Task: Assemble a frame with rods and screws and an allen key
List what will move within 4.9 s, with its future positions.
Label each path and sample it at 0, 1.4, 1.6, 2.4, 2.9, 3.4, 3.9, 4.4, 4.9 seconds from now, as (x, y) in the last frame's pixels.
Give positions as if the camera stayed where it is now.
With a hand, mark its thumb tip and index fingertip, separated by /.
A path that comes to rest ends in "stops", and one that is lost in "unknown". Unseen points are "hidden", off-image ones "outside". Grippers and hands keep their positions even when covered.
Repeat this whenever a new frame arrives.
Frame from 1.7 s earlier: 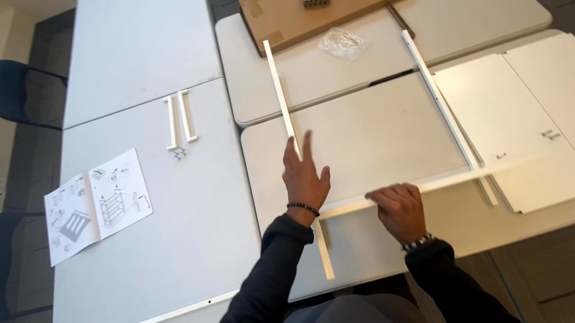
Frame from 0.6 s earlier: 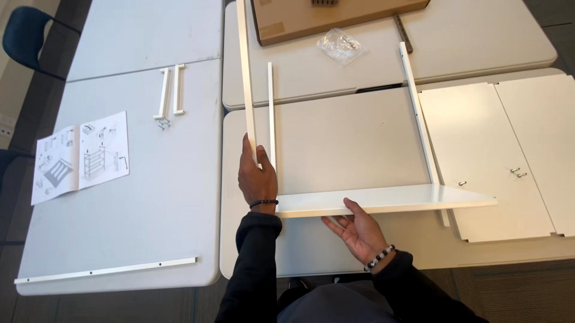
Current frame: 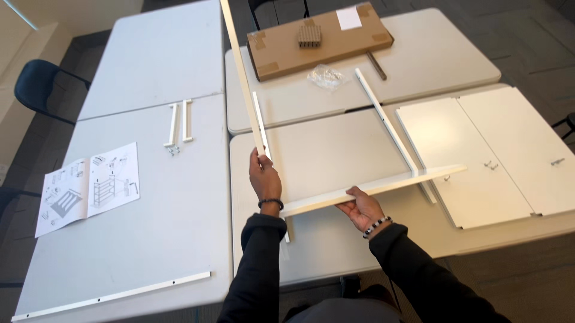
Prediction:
white shelf panel with attached rods: (368, 190) (346, 170) (344, 166) (346, 173) (346, 171) (346, 171) (346, 168) (346, 168) (350, 171)
left hand: (261, 157)/(259, 147) (259, 202)/(259, 191) (256, 196)/(257, 188) (260, 199)/(263, 193) (264, 206)/(266, 197) (274, 209)/(250, 195) (358, 194)/(358, 187) (411, 171)/(401, 160) (411, 150)/(400, 135)
right hand: (346, 191)/(348, 192) (333, 201)/(332, 195) (329, 193)/(330, 190) (329, 202)/(331, 208) (330, 202)/(332, 207) (335, 200)/(335, 215) (377, 164)/(374, 171) (428, 136)/(427, 131) (411, 125)/(406, 115)

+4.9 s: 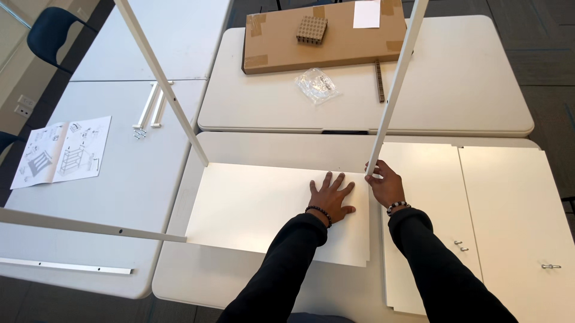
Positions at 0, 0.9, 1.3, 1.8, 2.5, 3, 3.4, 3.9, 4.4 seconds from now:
left hand: (355, 208)/(353, 185) (358, 198)/(353, 178) (354, 196)/(351, 177) (354, 196)/(351, 178) (346, 209)/(345, 195) (356, 204)/(341, 226) (286, 236)/(289, 233) (146, 285)/(159, 299) (92, 284)/(95, 274)
right hand: (369, 176)/(369, 163) (367, 175)/(368, 165) (365, 174)/(364, 167) (364, 178)/(365, 167) (366, 184)/(365, 176) (372, 197)/(384, 194) (299, 226)/(305, 223) (164, 292)/(170, 290) (120, 280)/(120, 264)

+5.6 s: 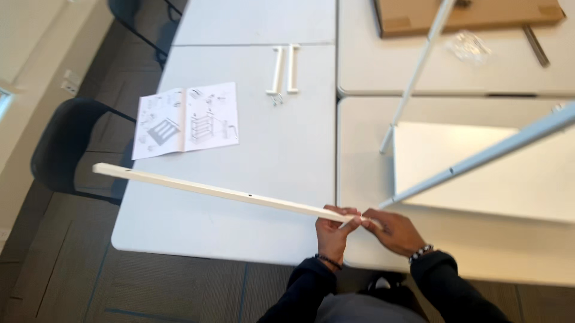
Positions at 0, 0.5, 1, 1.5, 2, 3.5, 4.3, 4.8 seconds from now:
long white square rod with holes: (252, 197) (311, 241) (454, 256) (555, 225) outside (565, 141) outside outside
left hand: (361, 219)/(345, 216) (440, 250)/(428, 240) outside outside outside outside outside outside
right hand: (363, 222)/(360, 221) (455, 250)/(449, 241) outside outside outside outside outside outside

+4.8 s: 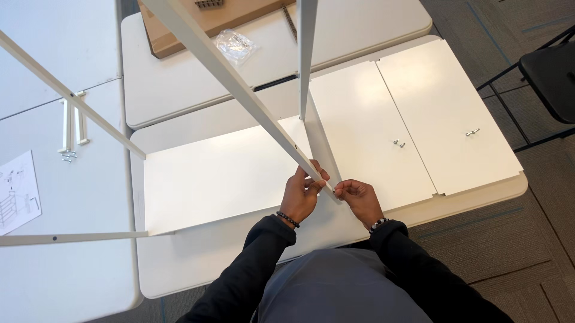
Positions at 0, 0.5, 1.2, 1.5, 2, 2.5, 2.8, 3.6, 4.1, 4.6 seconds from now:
long white square rod with holes: (243, 92) (269, 90) (345, 96) (391, 99) (340, 94) (318, 99) (313, 102) (220, 141) (194, 156) (328, 150)
small silver screw: (334, 189) (333, 187) (328, 190) (326, 191) (323, 193) (322, 192) (322, 190) hidden hidden hidden
left hand: (323, 180)/(319, 172) (327, 176)/(320, 165) (338, 181)/(336, 170) (343, 186)/(342, 174) (312, 200)/(313, 206) (315, 201)/(305, 185) (318, 203)/(309, 185) (326, 185)/(314, 181) (324, 181)/(316, 177) (318, 191)/(307, 188)
right hand: (335, 190)/(335, 188) (334, 189)/(334, 185) (330, 195)/(332, 186) (331, 198)/(336, 191) (324, 195)/(329, 185) (327, 194)/(326, 182) (328, 193)/(326, 181) (328, 189)/(323, 178) (329, 184)/(326, 179) (338, 186)/(336, 189)

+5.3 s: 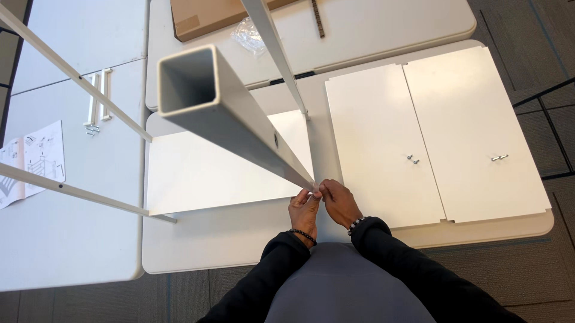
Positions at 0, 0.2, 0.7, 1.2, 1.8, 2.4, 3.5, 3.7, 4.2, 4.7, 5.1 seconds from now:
white shelf panel with attached rods: (229, 164) (229, 165) (209, 169) (227, 165) (227, 166) (227, 164) (229, 175) (228, 165) (229, 166) (224, 182) (227, 173)
long white square rod with holes: (252, 136) (255, 141) (275, 167) (257, 140) (250, 144) (259, 147) (254, 157) (265, 147) (259, 146) (265, 162) (256, 154)

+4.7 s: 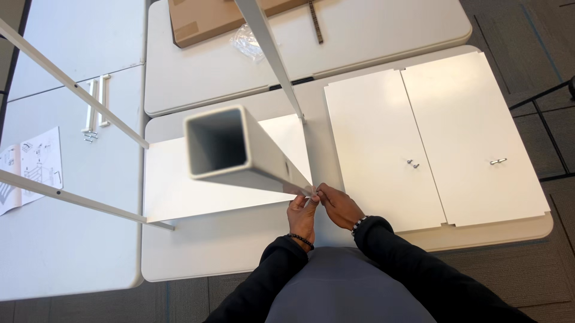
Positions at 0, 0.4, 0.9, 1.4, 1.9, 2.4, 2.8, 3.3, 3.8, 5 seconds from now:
white shelf panel with attached rods: (225, 187) (228, 178) (228, 170) (223, 166) stops
long white square rod with holes: (265, 166) (257, 158) (251, 147) (270, 156) (304, 236) (336, 178) (285, 95) (255, 105) (285, 100) hidden
left hand: (319, 191)/(312, 186) (320, 190)/(313, 185) (316, 196)/(309, 190) (319, 195)/(322, 180) (319, 200)/(325, 194) (310, 188)/(320, 182) (312, 177)/(316, 172) (308, 177)/(304, 168) (291, 187)/(279, 174) (95, 315)/(100, 305)
right hand: (320, 190)/(320, 200) (317, 183)/(325, 204) (321, 193)/(319, 187) (320, 194)/(320, 191) (326, 196)/(321, 195) (326, 175)/(322, 186) (322, 178)/(320, 191) (332, 186)/(329, 201) (314, 194)/(314, 210) (106, 273)/(110, 285)

